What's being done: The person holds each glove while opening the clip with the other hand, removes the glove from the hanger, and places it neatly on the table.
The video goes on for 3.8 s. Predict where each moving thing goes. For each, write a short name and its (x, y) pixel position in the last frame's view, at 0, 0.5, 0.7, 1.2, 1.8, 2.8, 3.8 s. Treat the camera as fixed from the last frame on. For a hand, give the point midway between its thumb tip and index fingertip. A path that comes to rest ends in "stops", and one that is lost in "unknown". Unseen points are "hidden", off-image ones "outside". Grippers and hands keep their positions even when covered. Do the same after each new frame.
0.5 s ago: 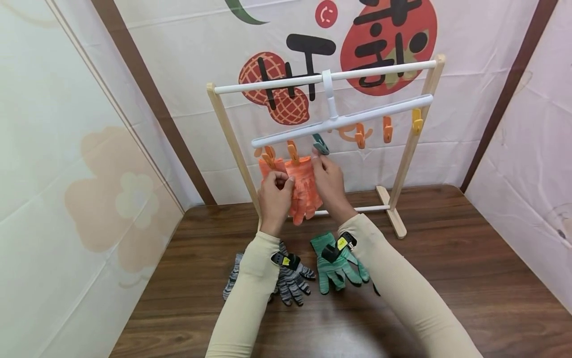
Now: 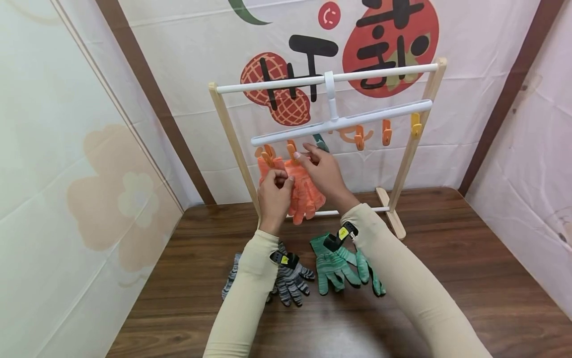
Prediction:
orange glove: (303, 190) (302, 192) (302, 191) (303, 196) (294, 206) (284, 252) (289, 314)
left hand: (279, 176) (279, 177) (278, 176) (278, 174) (274, 186) (264, 231) (266, 288)
right hand: (287, 149) (277, 146) (275, 147) (275, 146) (276, 148) (278, 150) (281, 152)

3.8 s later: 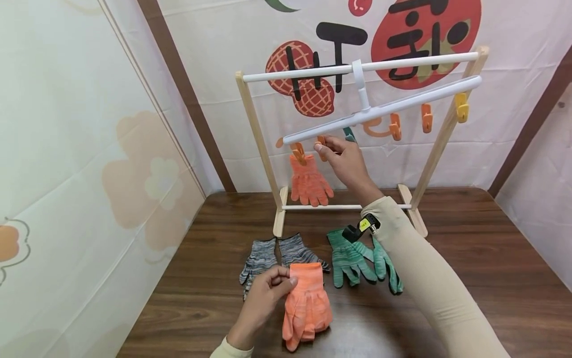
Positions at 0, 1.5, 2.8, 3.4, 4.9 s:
orange glove: (307, 303) (262, 331) stops
left hand: (284, 277) (239, 311) (268, 192) (275, 177) (279, 171)
right hand: (304, 143) (308, 142) (305, 145) (304, 144) (300, 165)

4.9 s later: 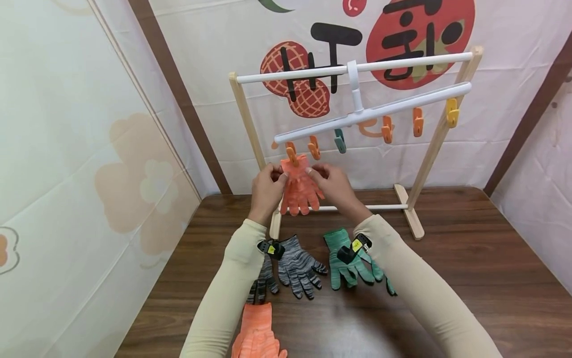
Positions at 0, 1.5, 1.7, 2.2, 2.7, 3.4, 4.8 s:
orange glove: (299, 187) (298, 192) (297, 196) (289, 221) (306, 266) (328, 314) (320, 330)
left hand: (275, 173) (275, 171) (273, 176) (269, 203) (287, 245) (307, 287) (296, 306)
right hand: (296, 167) (269, 147) (270, 148) (269, 146) (270, 148) (271, 149) (275, 150)

